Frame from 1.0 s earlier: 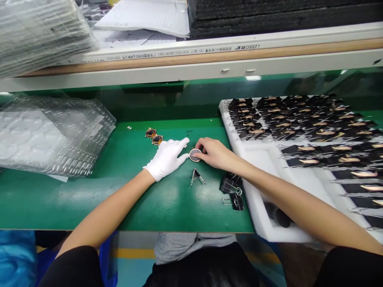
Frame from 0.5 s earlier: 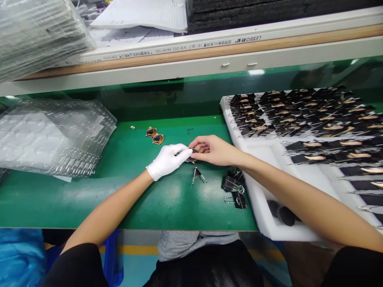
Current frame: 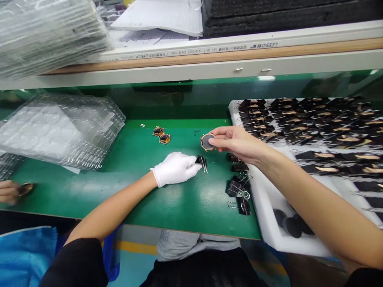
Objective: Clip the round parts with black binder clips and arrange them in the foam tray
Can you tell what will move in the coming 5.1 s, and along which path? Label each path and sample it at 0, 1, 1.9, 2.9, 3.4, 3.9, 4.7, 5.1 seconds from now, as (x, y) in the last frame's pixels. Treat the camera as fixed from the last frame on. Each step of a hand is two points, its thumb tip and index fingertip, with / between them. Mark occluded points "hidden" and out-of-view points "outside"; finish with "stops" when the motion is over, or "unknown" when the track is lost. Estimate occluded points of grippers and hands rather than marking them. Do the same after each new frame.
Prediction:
round gold watch case with dark disc: (208, 142) (207, 142) (202, 140) (238, 110) (208, 164) (207, 158) (206, 162) (207, 156)
black binder clip: (200, 162) (194, 145) (196, 145) (240, 123) (217, 159) (219, 165) (217, 158) (219, 152)
black binder clip: hidden hidden hidden (213, 163) (193, 159) (196, 157) (192, 154) (196, 156)
left hand: (199, 166)/(190, 171) (198, 154)/(194, 160) (198, 157)/(196, 160) (212, 156)/(213, 156) (195, 151)/(199, 149) (190, 150)/(194, 146) (193, 141)/(193, 143) (191, 142)/(193, 153)
right hand: (203, 143)/(205, 141) (204, 142)/(206, 139) (200, 138)/(201, 135) (235, 103)/(231, 104) (206, 168)/(203, 165) (201, 160)/(202, 155) (203, 166)/(199, 162) (205, 160)/(201, 156)

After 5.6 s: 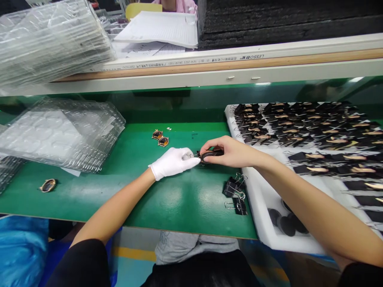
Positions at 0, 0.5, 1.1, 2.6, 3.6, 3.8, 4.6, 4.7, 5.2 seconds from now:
round gold watch case with dark disc: (207, 156) (211, 152) (212, 154) (351, 177) (325, 180) stops
black binder clip: (218, 153) (221, 149) (221, 151) (378, 180) (344, 181) stops
black binder clip: (199, 155) (201, 154) (203, 156) (323, 179) (308, 180) stops
round gold watch case: (163, 141) (163, 141) (163, 141) (163, 141) (164, 141) (163, 142) (190, 163) (191, 164) (225, 136)
dark round disc: hidden hidden hidden hidden hidden (290, 192) (191, 161) (191, 163) (225, 136)
left hand: (198, 160)/(192, 163) (195, 154)/(191, 159) (198, 157)/(193, 161) (209, 166)/(213, 166) (165, 141)/(169, 126) (165, 148)/(165, 137) (197, 170)/(191, 157) (198, 169)/(193, 158) (205, 153)/(196, 157)
right hand: (204, 160)/(200, 158) (210, 157)/(207, 152) (210, 158)/(210, 158) (351, 180)/(341, 176) unknown

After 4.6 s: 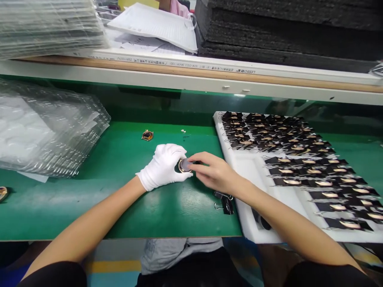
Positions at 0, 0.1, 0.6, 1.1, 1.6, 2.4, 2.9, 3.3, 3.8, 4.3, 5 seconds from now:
black binder clip: (199, 159) (199, 159) (200, 160) (193, 151) (192, 158) (195, 156) (194, 155) (210, 146) (223, 143) (203, 176) (206, 167)
round gold watch case: (183, 166) (184, 167) (219, 141) (199, 164) (202, 170) (206, 152) (205, 152) (217, 141) (229, 133) (198, 166) (196, 166)
dark round disc: (186, 164) (185, 167) (219, 141) (201, 164) (203, 170) (206, 152) (205, 152) (217, 141) (229, 134) (201, 167) (198, 167)
black binder clip: hidden hidden hidden hidden hidden hidden hidden (221, 191) (228, 183) (181, 152) (185, 160)
left hand: (190, 173)/(184, 160) (191, 172)/(186, 161) (198, 156)/(188, 160) (191, 157)/(183, 169) (196, 164)/(183, 172) (194, 164)/(181, 173) (194, 164)/(182, 173) (202, 171)/(197, 172) (215, 185)/(213, 189) (177, 153)/(173, 156) (185, 161)/(177, 166)
right hand: (197, 170)/(187, 172) (195, 172)/(186, 171) (217, 140)/(216, 138) (201, 164)/(198, 159) (202, 172)/(199, 167) (206, 149)/(205, 147) (205, 150)/(203, 147) (219, 137)/(214, 137) (230, 126)/(227, 127) (199, 170)/(193, 161) (193, 170)/(188, 162)

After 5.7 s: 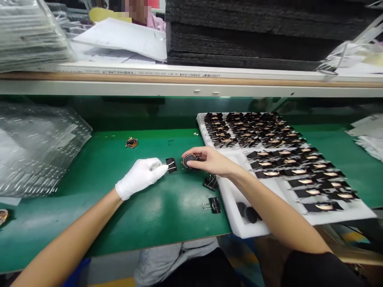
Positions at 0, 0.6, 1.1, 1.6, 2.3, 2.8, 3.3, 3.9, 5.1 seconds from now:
black binder clip: (200, 160) (197, 166) (196, 169) (194, 171) (192, 174) (303, 186) (297, 184) (290, 185) (290, 185)
round gold watch case: (190, 161) (189, 171) (188, 173) (180, 171) (182, 177) (286, 185) (281, 183) (279, 186) (279, 186)
dark round disc: (190, 161) (189, 172) (188, 174) (186, 176) (183, 180) hidden hidden hidden hidden
black binder clip: (171, 165) (178, 173) (179, 174) (173, 171) (174, 176) (272, 187) (269, 183) (267, 187) (267, 187)
round gold watch case: (132, 143) (132, 143) (132, 143) (132, 143) (132, 143) (132, 143) (132, 143) (134, 144) (163, 166)
dark round disc: hidden hidden hidden hidden hidden (251, 213) (251, 213) (254, 210) (164, 165)
left hand: (168, 166)/(158, 176) (172, 177)/(163, 181) (172, 178)/(164, 181) (170, 162)/(172, 176) (175, 180)/(178, 167) (177, 176)/(178, 168) (177, 176)/(179, 171) (140, 149)/(135, 134) (165, 169)/(165, 160)
right hand: (186, 164)/(182, 159) (186, 175)/(182, 172) (185, 175)/(183, 175) (180, 172)/(174, 169) (185, 179)/(176, 166) (290, 186)/(285, 184) (286, 183)/(283, 177) (255, 208)/(245, 205) (169, 167)/(166, 161)

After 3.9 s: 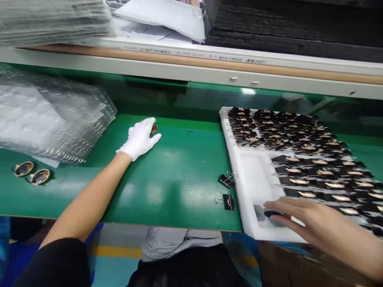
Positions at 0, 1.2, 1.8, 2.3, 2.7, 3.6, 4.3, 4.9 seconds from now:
round gold watch case: (153, 129) (180, 154) (187, 158) (254, 142) (222, 157) (202, 171) (211, 151) (210, 159)
dark round disc: (273, 214) (181, 153) (188, 157) (251, 142) (220, 157) (202, 172) (211, 151) (209, 160)
black binder clip: (226, 181) (226, 181) (226, 181) (228, 175) (204, 146) (196, 161) (197, 156) (201, 161)
left hand: (159, 134)/(155, 120) (181, 158)/(183, 149) (188, 157)/(189, 144) (239, 182)/(232, 173) (201, 144)/(195, 149) (194, 169)/(185, 168) (195, 161)/(184, 167) (197, 167)/(184, 172)
right hand: (275, 211)/(264, 207) (186, 156)/(183, 150) (185, 163)/(186, 153) (256, 143)/(254, 138) (223, 159)/(218, 153) (205, 175)/(200, 168) (212, 152)/(209, 149) (208, 162)/(204, 158)

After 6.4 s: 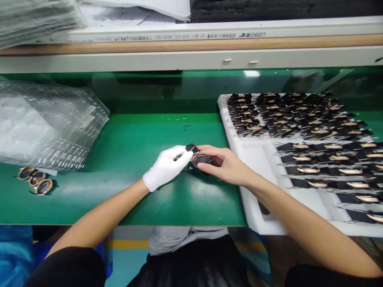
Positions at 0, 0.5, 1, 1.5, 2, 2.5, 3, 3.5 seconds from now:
round gold watch case: (201, 161) (206, 157) (213, 156) (211, 161) (205, 157) (207, 165) (210, 173) (210, 171)
dark round disc: (201, 161) (206, 157) (213, 156) (211, 162) (209, 165) (206, 168) (210, 173) (210, 172)
black binder clip: (214, 165) (218, 160) (226, 156) (222, 161) (216, 156) (219, 163) hidden hidden
black binder clip: (191, 150) (195, 150) (198, 155) (202, 161) (196, 157) (197, 164) (201, 170) (200, 169)
left hand: (191, 153)/(188, 162) (196, 160)/(192, 152) (192, 160)/(190, 155) (196, 165)/(193, 160) (192, 149)/(196, 156) (194, 163)/(198, 154) (205, 169)/(202, 173) (205, 168)/(201, 173)
right hand: (197, 166)/(193, 164) (201, 161)/(196, 151) (212, 159)/(208, 157) (210, 164)/(206, 164) (208, 157)/(200, 157) (205, 168)/(200, 152) (214, 155)/(213, 168) (207, 163)/(210, 169)

